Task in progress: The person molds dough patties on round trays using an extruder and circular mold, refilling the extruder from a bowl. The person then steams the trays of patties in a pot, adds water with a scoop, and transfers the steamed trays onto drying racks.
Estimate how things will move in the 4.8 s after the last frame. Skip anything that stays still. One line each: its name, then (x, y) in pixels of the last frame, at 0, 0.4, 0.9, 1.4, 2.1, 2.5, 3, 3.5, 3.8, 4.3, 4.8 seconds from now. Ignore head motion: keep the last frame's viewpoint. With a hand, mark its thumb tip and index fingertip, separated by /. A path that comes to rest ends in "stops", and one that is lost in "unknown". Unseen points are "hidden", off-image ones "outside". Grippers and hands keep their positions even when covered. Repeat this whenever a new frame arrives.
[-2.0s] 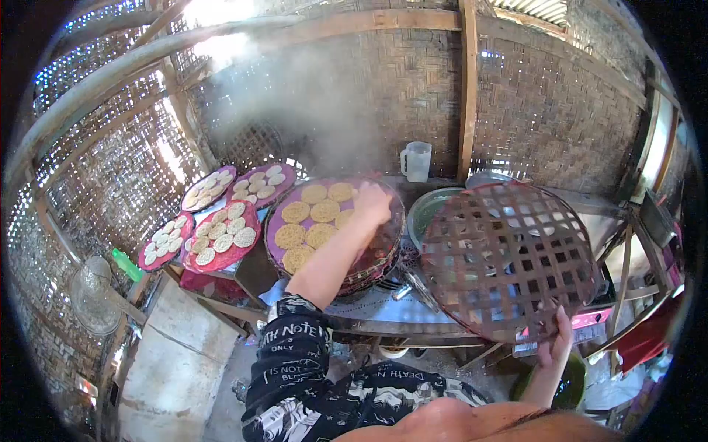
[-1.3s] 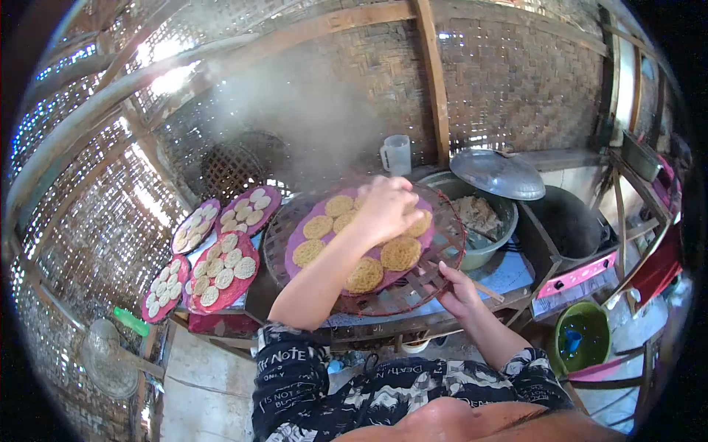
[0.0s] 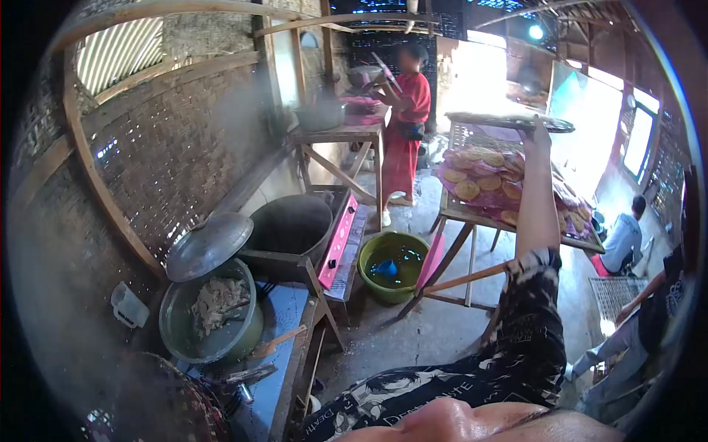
brown woven bamboo tray: hidden (498, 137) (334, 219) (306, 244) (263, 236) (247, 244) (266, 247) (280, 261) (311, 247) (340, 249) (336, 255)
gray-brown woven steamer tray: (155, 403) (155, 403) (164, 438) outside outside outside hidden hidden hidden hidden hidden
small blue cup: hidden hidden hidden hidden (169, 381) (169, 381) (169, 381) (168, 374) (162, 365) (157, 401) (155, 438)
small blue cup: hidden hidden hidden hidden (122, 426) (122, 426) (122, 426) (122, 426) (122, 426) (132, 440) outside

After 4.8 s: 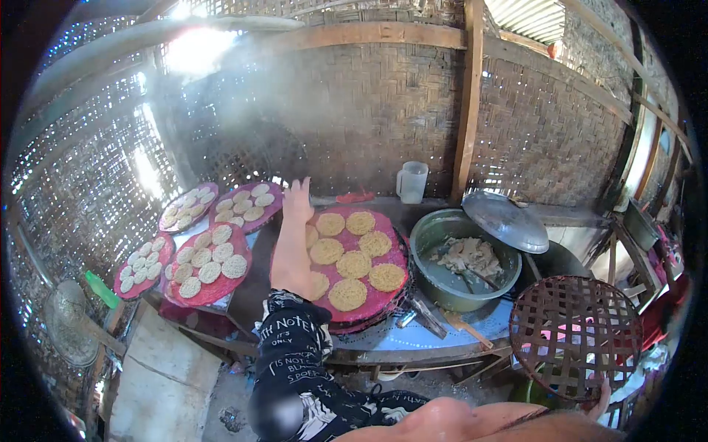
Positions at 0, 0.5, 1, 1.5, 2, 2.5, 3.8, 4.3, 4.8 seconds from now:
brown woven bamboo tray: (575, 338) (558, 321) (548, 317) (551, 321) (530, 318) (463, 321) hidden hidden hidden
pink mesh with patties: (345, 262) (345, 262) (345, 262) (345, 262) (339, 261) (333, 253) hidden hidden hidden
small blue cup: (329, 251) (286, 258) (255, 265) (264, 320) hidden hidden hidden hidden hidden
small blue cup: (295, 243) (286, 263) (255, 270) (263, 323) hidden hidden hidden hidden hidden
small reddish-brown cup: (284, 272) (286, 270) (264, 273) hidden hidden hidden hidden hidden hidden
left hand: (309, 208)/(305, 178) (290, 273)/(286, 232) (271, 271)/(251, 255) (269, 314)/(258, 322) (385, 316)/(379, 302) (369, 255)/(365, 256) unknown
right hand: (605, 381)/(603, 370) (600, 362)/(591, 351) (599, 347)/(589, 338) (598, 357)/(591, 347) (592, 363)/(585, 350) (535, 346)/(524, 339) unknown

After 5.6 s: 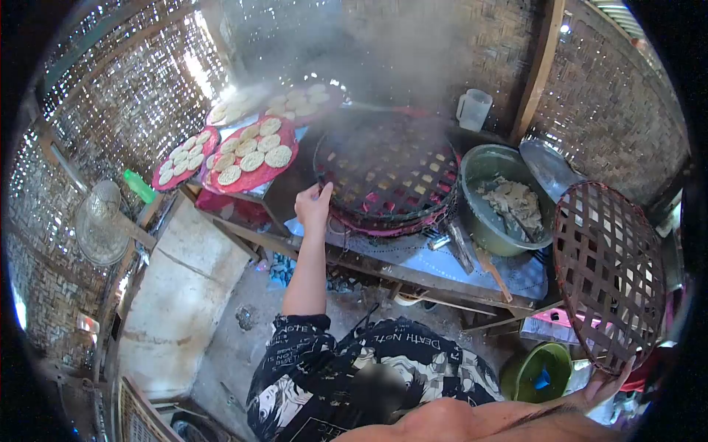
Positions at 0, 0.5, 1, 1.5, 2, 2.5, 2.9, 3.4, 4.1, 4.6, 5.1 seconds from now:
brown woven bamboo tray: (611, 276) (622, 281) (604, 249) (621, 244) (617, 278) (612, 295) (610, 307) (612, 331) (606, 323) (602, 299) (587, 302)
black woven steamer tray: (386, 166) (363, 152) (229, 289) (302, 297) (357, 280) stops
small pink cup: hidden hidden (378, 205) (378, 205) (378, 205) (384, 204) (345, 136) (417, 108) (369, 88) (306, 217) hidden
small blue cup: hidden hidden (339, 140) (339, 140) (339, 140) (339, 140) hidden hidden (366, 91) hidden hidden
left hand: (327, 185)/(321, 190) (296, 180)/(291, 170) (209, 341)/(211, 332) (282, 337)/(283, 333) (300, 262)/(288, 269) (387, 218)/(385, 171) (351, 144)/(338, 115) (419, 117)/(414, 102) (374, 95)/(367, 73) (313, 217)/(299, 215) (333, 162)/(325, 155)
right hand: (633, 362)/(632, 348) (635, 359)/(636, 347) (634, 320)/(634, 308) (641, 329)/(642, 316) (637, 362)/(639, 351) (624, 378)/(627, 364) (621, 385)/(624, 372) (613, 407)/(617, 391) (611, 397)/(614, 382) (617, 368)/(620, 351) (609, 384)/(610, 370)

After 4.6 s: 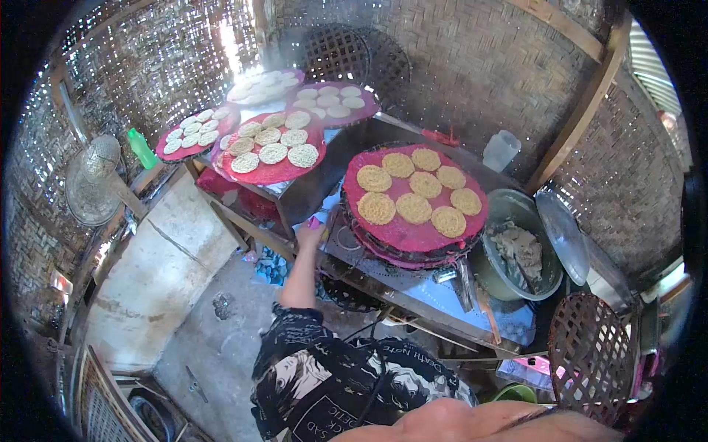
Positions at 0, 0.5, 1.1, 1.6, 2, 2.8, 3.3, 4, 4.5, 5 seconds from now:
brown woven bamboo tray: (592, 359) (577, 358) (564, 340) (511, 272) (483, 260) (624, 414) hidden hidden (598, 361) (596, 355)
pink mesh with patties: (416, 197) (416, 197) (420, 195) (410, 183) (458, 230) (631, 370) hidden hidden hidden hidden
black woven steamer tray: hidden hidden hidden hidden (404, 175) (404, 175) (404, 175) (404, 175) (411, 198) (416, 200)
left hand: (325, 226)/(309, 220) (379, 184)/(370, 174) (477, 228)/(480, 222) (480, 191)/(475, 170) (517, 241)/(526, 224) (415, 183)/(417, 172) unknown
right hand: (595, 419)/(598, 404) (585, 431)/(586, 420) (582, 408)/(582, 396) (538, 324)/(532, 312) (516, 311)/(510, 297) unknown

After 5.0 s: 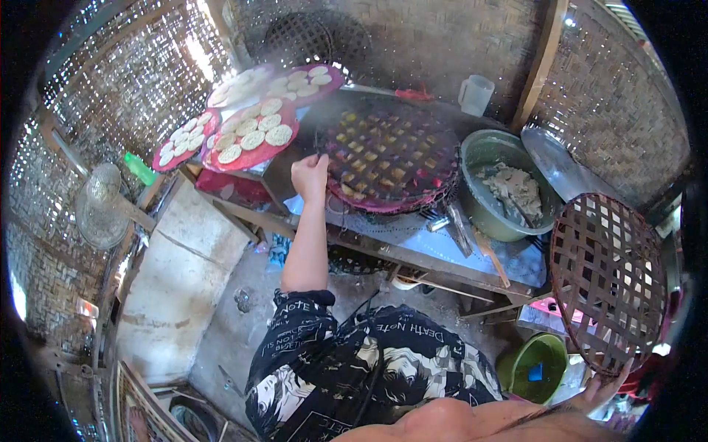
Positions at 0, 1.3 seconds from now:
brown woven bamboo tray: (608, 284) (593, 221)
black woven steamer tray: (389, 152) (284, 306)
left hand: (324, 156)/(319, 158) (252, 335)/(256, 332)
right hand: (628, 365)/(628, 353) (636, 299)/(634, 286)

